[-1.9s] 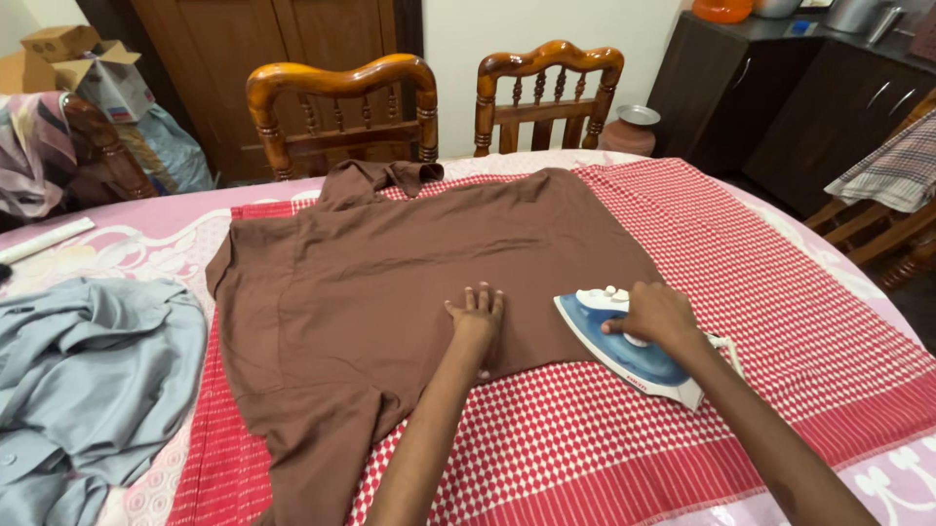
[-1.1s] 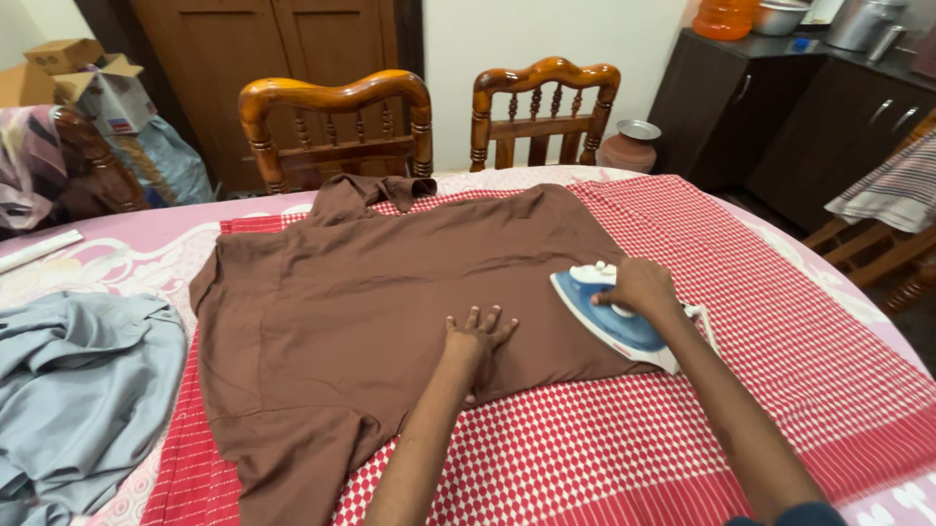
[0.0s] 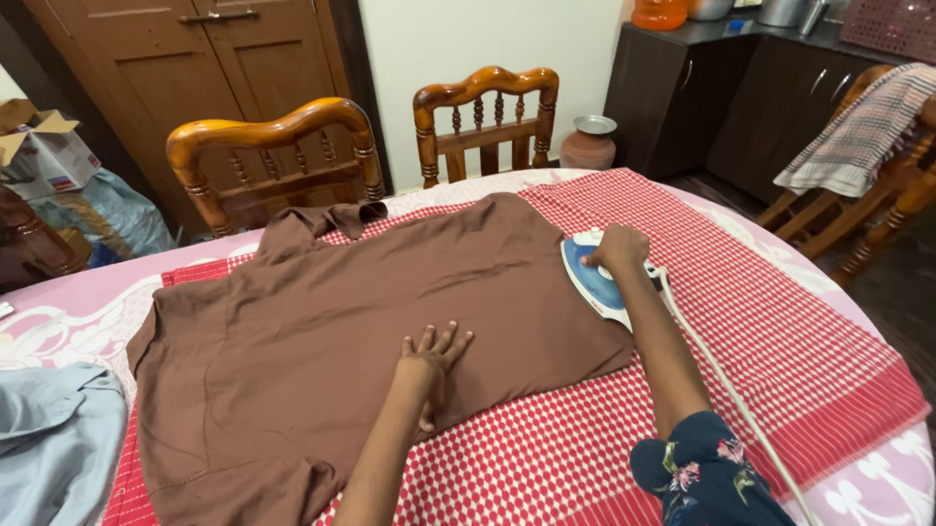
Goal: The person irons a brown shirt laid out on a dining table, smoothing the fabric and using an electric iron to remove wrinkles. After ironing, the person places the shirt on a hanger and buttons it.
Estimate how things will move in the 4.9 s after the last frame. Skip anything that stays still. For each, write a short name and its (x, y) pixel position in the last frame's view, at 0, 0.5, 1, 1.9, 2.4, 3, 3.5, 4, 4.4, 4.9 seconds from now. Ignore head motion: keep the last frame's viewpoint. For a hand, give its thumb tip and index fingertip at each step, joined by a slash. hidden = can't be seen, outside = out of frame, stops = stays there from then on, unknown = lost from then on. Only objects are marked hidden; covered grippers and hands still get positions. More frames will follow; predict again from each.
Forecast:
blue and white electric iron: (603, 278) (657, 346) (698, 409) (806, 349) (822, 358) (761, 382) stops
brown button-up shirt: (373, 329) (373, 329) (373, 329) (373, 329) (373, 329) (373, 329) (412, 330) (423, 323) (440, 311) (489, 310)
left hand: (427, 430)/(471, 332) (443, 408)/(466, 336) (454, 391)/(473, 343) (737, 394)/(743, 352) (660, 366)/(657, 322) (345, 351)/(332, 313) (167, 444)/(141, 464) (231, 386)/(241, 360) (275, 371)/(271, 333) (295, 287)/(320, 291)
right hand: (582, 265)/(614, 250) (627, 326)/(665, 313) (663, 390)/(711, 373) (814, 357)/(807, 367) (812, 361)/(932, 395) (434, 324)/(454, 286) (202, 438)/(215, 390) (323, 337)/(313, 333) (481, 264)/(472, 250) (609, 258)/(610, 245)

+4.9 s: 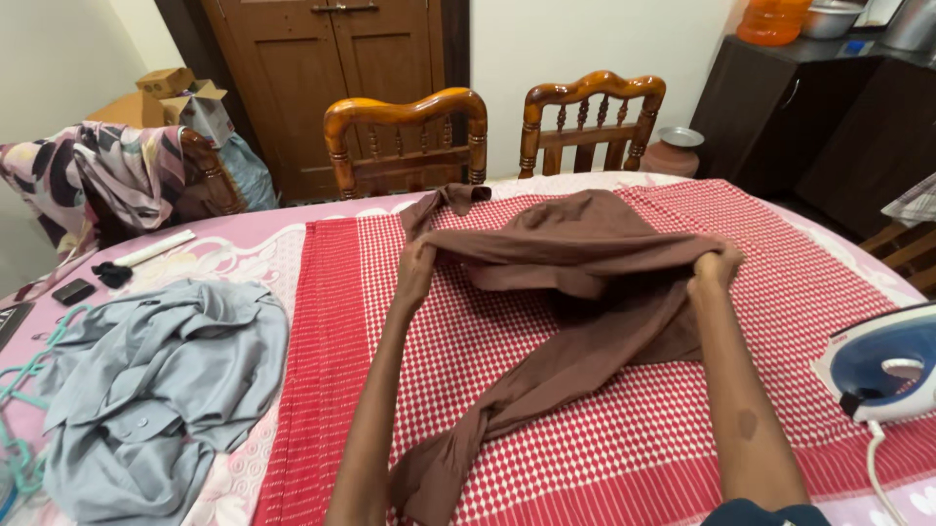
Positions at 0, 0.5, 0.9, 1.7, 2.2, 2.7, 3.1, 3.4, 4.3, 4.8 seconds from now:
brown button-up shirt: (578, 285) (520, 285) (512, 341) (511, 337) (507, 332) (516, 321) (512, 321) (512, 321) (512, 321) (514, 335)
teal plastic hanger: (23, 394) (23, 394) (23, 394) (23, 394) (23, 394) (23, 394) (23, 394) outside (310, 230) (433, 269)
left hand: (429, 237)/(443, 244) (323, 170)/(355, 177) (376, 264)/(364, 277) (498, 331)/(492, 302) (494, 329)/(487, 307) (341, 312)/(325, 290) (26, 456)/(1, 442) (31, 458)/(34, 461) (272, 331)/(278, 319) (372, 315)/(375, 312)
right hand: (705, 247)/(707, 236) (701, 174)/(710, 172) (599, 275)/(616, 274) (566, 263)/(566, 255) (557, 264)/(564, 251) (447, 248)/(450, 223) (303, 322)/(292, 297) (305, 349)/(289, 328) (426, 306)/(424, 276) (550, 268)/(570, 252)

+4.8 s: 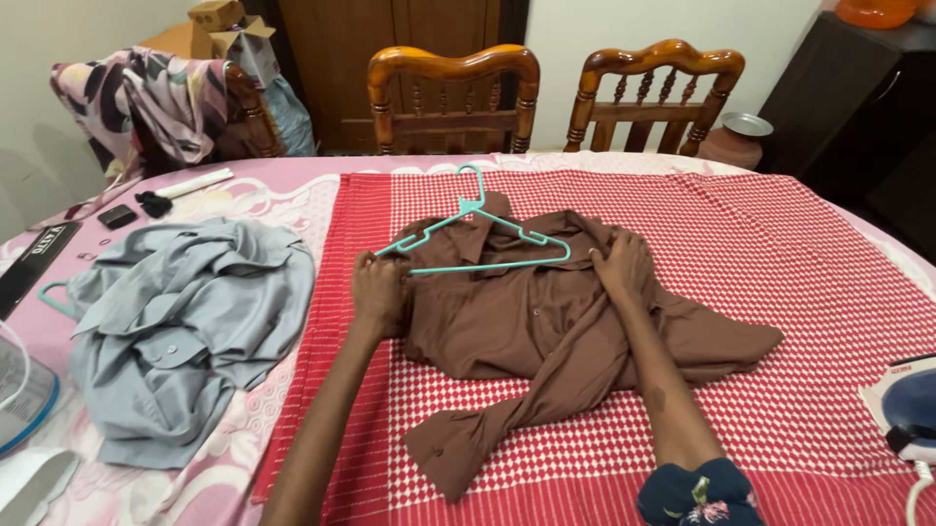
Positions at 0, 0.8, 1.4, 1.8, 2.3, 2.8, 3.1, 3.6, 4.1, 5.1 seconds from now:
teal plastic hanger: (471, 237) (558, 226) (549, 221) (552, 223) (536, 227) (540, 220) stops
left hand: (405, 276)/(408, 273) (507, 261)/(513, 252) (503, 259)/(487, 266) (488, 220)/(501, 233) (508, 246)/(511, 242) (517, 259)/(515, 246) (516, 237)/(503, 203) (525, 239)/(495, 203) (527, 232)/(509, 213) (533, 239)/(516, 222)
right hand: (592, 251)/(617, 237) (546, 250)/(553, 241) (565, 242)/(562, 241) (552, 258)/(551, 254) (571, 237)/(578, 257) (589, 252)/(602, 261) (592, 226)/(588, 230) (561, 236)/(579, 263) (556, 234)/(554, 240) (553, 265)/(555, 269)

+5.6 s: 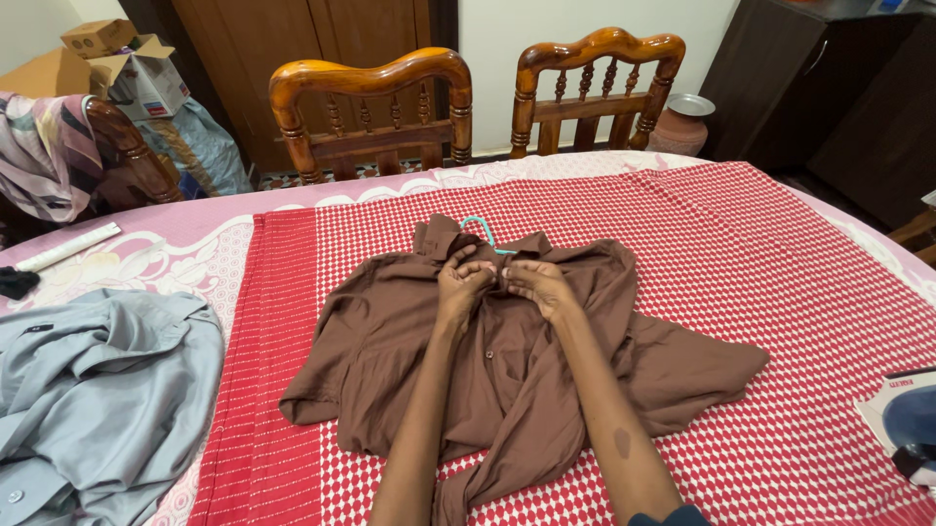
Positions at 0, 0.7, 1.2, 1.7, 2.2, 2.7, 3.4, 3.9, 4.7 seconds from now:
left hand: (490, 269)/(473, 246) (490, 274)/(478, 258) (487, 272)/(479, 266) (485, 270)/(471, 263) (485, 271)/(469, 261) (489, 269)/(476, 264) (468, 265)/(444, 251) (469, 267)/(455, 251) (486, 268)/(483, 253)
right hand: (510, 269)/(506, 268) (501, 272)/(503, 272) (500, 275)/(497, 271) (502, 274)/(499, 269) (503, 279)/(500, 274) (492, 280)/(497, 273) (483, 276)/(481, 270) (483, 277)/(480, 274) (492, 275)/(498, 274)

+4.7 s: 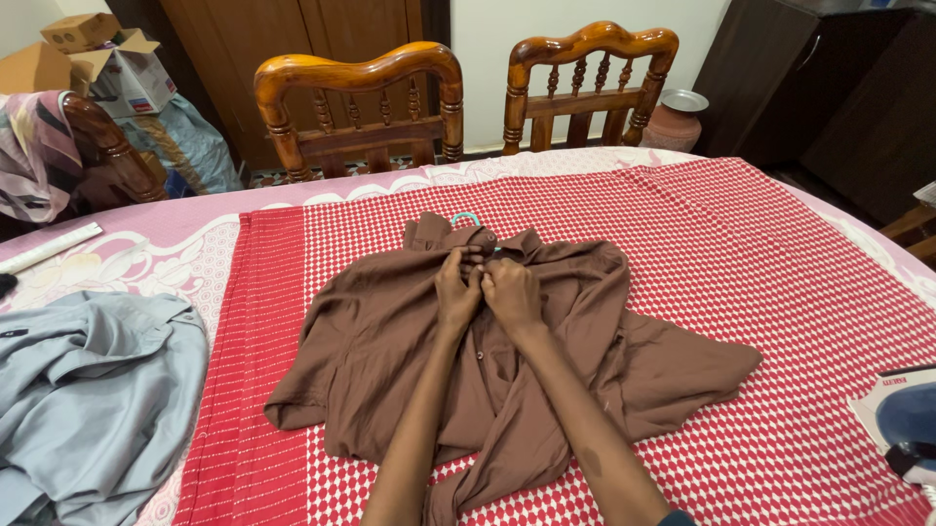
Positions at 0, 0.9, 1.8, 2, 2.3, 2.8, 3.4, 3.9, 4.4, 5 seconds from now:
left hand: (478, 266)/(475, 251) (464, 267)/(443, 244) (464, 270)/(447, 250) (461, 260)/(448, 248) (479, 273)/(467, 259) (482, 287)/(473, 269) (483, 300)/(480, 284) (485, 295)/(484, 284) (497, 305)/(488, 288) (473, 296)/(472, 292)
right hand: (484, 273)/(491, 272) (477, 271)/(475, 267) (476, 275)/(479, 270) (474, 270)/(479, 259) (496, 261)/(489, 261) (495, 281)/(491, 282) (500, 297)/(494, 292) (496, 297)/(493, 290) (498, 299)/(500, 293) (484, 309)/(486, 296)

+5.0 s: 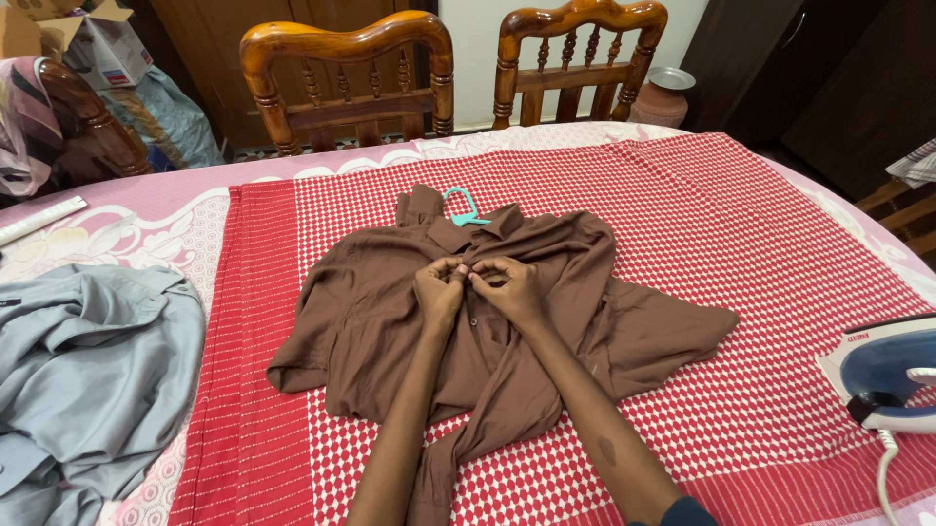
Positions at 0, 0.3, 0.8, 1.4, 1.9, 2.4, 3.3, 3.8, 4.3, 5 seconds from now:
left hand: (464, 264)/(463, 259) (468, 259)/(469, 256) (466, 258)/(466, 254) (476, 289)/(474, 261) (483, 253)/(480, 258) (471, 244)/(464, 245) (474, 249)/(472, 243) stops
right hand: (475, 274)/(477, 262) (480, 271)/(483, 261) (476, 276)/(482, 265) (478, 259)/(509, 275) (496, 229)/(502, 254) (522, 234)/(527, 239) (492, 261)/(490, 257) (492, 257)/(492, 267) (495, 258)/(497, 262) (485, 260)/(486, 256)

